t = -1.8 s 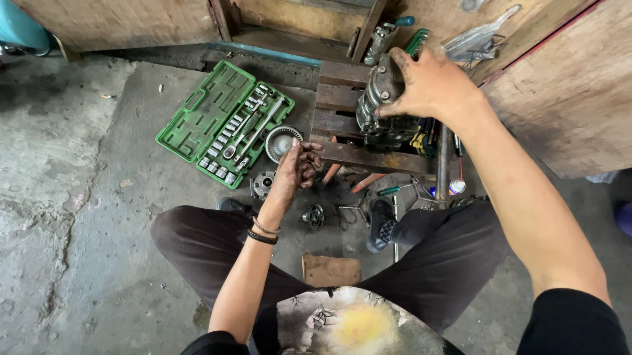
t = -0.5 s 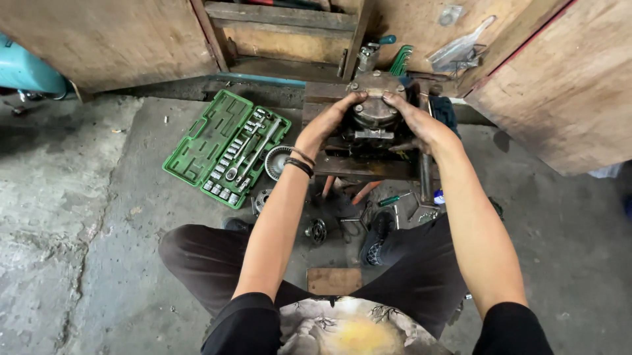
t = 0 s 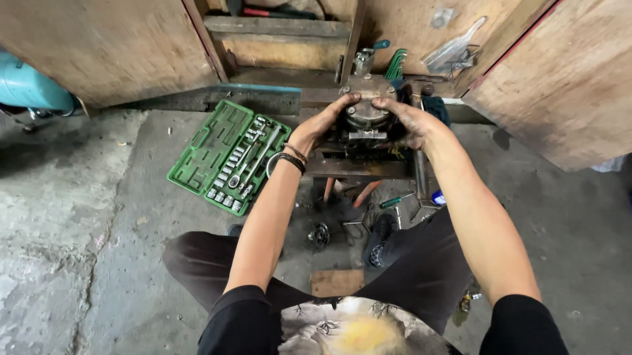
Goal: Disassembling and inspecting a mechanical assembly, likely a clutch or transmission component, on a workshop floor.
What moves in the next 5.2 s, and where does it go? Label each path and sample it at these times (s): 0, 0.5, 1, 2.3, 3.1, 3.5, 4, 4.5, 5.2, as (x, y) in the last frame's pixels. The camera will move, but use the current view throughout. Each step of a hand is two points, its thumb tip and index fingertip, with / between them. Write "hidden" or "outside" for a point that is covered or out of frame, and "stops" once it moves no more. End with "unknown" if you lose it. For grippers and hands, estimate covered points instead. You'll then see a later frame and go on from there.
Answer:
metal compressor body with shaft: (367, 113) (364, 116) (366, 120) (380, 167) (365, 160) (368, 111) (356, 113) (357, 117) (355, 110)
left hand: (355, 88)/(354, 101) (349, 107)/(349, 109) (354, 119)/(343, 98) (348, 219)/(366, 131) (337, 168)/(339, 190) (338, 132)/(344, 144) (326, 127)/(337, 142) (332, 133)/(340, 146) (320, 136)/(330, 133)
right hand: (381, 98)/(389, 109) (374, 117)/(394, 107) (368, 130)/(401, 112) (416, 170)/(379, 165) (390, 187)/(385, 154) (386, 147)/(402, 97) (374, 144)/(384, 106) (368, 140)/(368, 121) (390, 124)/(391, 77)

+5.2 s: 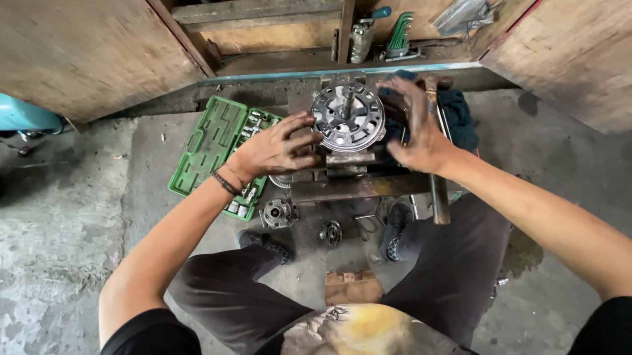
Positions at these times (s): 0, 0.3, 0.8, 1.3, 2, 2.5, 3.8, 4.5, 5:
left hand: (311, 157)/(320, 157) (341, 160)/(320, 108) (364, 152)/(334, 82) (374, 146)/(335, 78) (376, 143)/(334, 80) (380, 141)/(336, 83) (356, 157)/(325, 79) (342, 151)/(327, 87) (340, 151)/(325, 93)
right hand: (391, 139)/(386, 85) (381, 127)/(378, 99) (378, 123)/(378, 101) (378, 111)/(379, 94) (377, 96)/(377, 88) (376, 89)/(375, 87) (378, 104)/(377, 97) (378, 96)/(381, 94) (376, 104)/(384, 96)

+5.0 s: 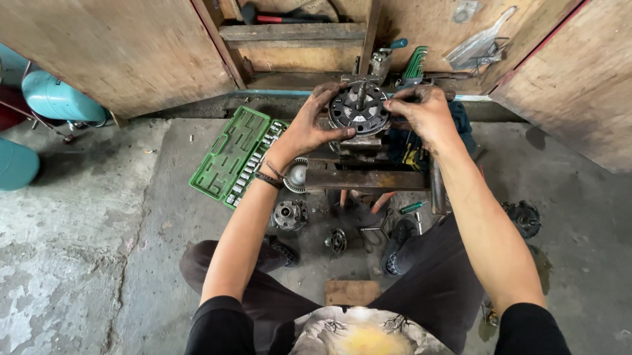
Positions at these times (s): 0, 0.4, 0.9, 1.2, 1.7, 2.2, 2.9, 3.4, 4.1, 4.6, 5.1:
left hand: (355, 137)/(347, 88) (355, 138)/(345, 89) (355, 138)/(344, 90) (355, 139)/(344, 90) (346, 127)/(343, 88) (335, 124)/(339, 95) (334, 114)/(343, 91) (336, 112)/(342, 94) (339, 114)/(342, 87) (337, 118)/(338, 92) (338, 120)/(343, 94)
right hand: (390, 103)/(397, 99) (392, 99)/(395, 98) (394, 101)/(397, 96) (390, 106)/(394, 99) (388, 120)/(391, 107) (386, 119)/(392, 106) (386, 121)/(374, 95) (388, 121)/(382, 90) (385, 121)/(387, 91) (385, 122)/(385, 94) (384, 121)/(381, 97)

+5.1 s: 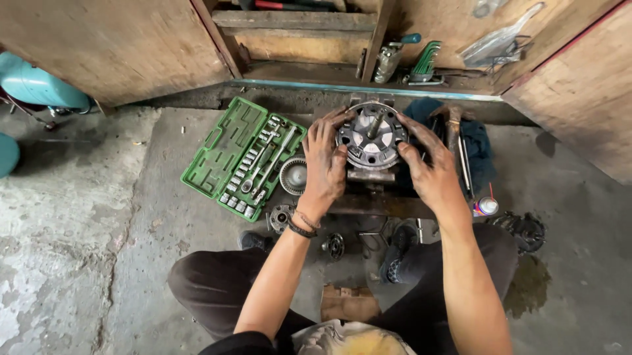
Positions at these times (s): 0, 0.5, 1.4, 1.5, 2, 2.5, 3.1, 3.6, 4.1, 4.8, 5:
round metal cover with tubular neck: (333, 246) (333, 246) (333, 246) (333, 246) (333, 246) (333, 246) (335, 241) (348, 237) (381, 282) (420, 188) (435, 153)
left hand: (348, 147)/(354, 113) (344, 151)/(337, 110) (372, 171)/(344, 121) (374, 166)/(345, 118) (276, 205)/(277, 203) (335, 242)/(319, 229) (337, 243)/(328, 235) (335, 239)/(332, 221) (359, 267)/(362, 243) (381, 209)/(373, 164) (361, 209)/(362, 173)
right hand: (399, 146)/(397, 118) (480, 177)/(485, 153) (495, 215)/(507, 192) (495, 216)/(509, 192) (499, 291)/(509, 286) (408, 270)/(413, 265) (407, 275)/(414, 266) (372, 252)/(383, 229) (434, 250)/(381, 219) (457, 159)/(443, 151) (451, 133)/(468, 95)

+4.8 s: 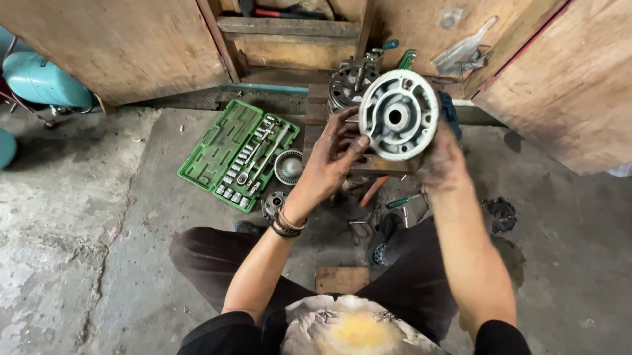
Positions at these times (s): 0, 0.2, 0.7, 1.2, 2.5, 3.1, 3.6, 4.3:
metal compressor body with shaft: (347, 94) (347, 94) (347, 94) (347, 94) (361, 115) (359, 114) (364, 116) (358, 120)
round metal cover with tubular neck: (398, 115) (408, 76) (366, 51) (360, 58) (360, 73) (357, 84) (363, 85) (355, 93)
left hand: (368, 139)/(360, 110) (352, 142)/(351, 116) (331, 131)/(326, 105) (327, 121)/(322, 96) (369, 104)/(350, 49) (344, 88)/(346, 60) (345, 90)/(342, 66) (335, 85)/(343, 67)
right hand: (428, 106)/(417, 104) (421, 78)/(432, 47) (373, 55)/(377, 22) (369, 64)/(365, 34) (368, 76)/(359, 48) (360, 93)/(353, 60) (359, 92)/(353, 63) (358, 94)/(350, 66)

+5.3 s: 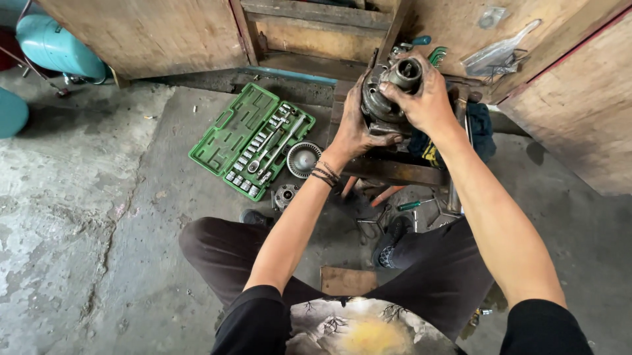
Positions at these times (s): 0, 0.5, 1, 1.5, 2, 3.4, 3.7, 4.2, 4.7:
metal compressor body with shaft: (385, 122) (381, 119) (381, 119) (381, 118) (384, 122) (389, 119) (394, 126) (399, 124) (398, 122)
round metal cover with tubular neck: (391, 91) (389, 89) (389, 88) (388, 87) (395, 93) (390, 90) (399, 94) stops
left hand: (398, 140)/(367, 74) (397, 139)/(365, 77) (396, 138)/(364, 75) (395, 138)/(365, 75) (394, 134)/(374, 71) (391, 117)/(378, 66) (391, 131)/(380, 68) (399, 128)/(403, 43) (398, 131)/(399, 48)
right hand: (381, 91)/(396, 67) (380, 92)/(388, 67) (377, 91)/(388, 65) (376, 92)/(387, 62) (386, 95)/(395, 63) (408, 75)/(412, 93) (457, 84)/(441, 85) (375, 161)/(426, 107) (410, 157)/(449, 122)

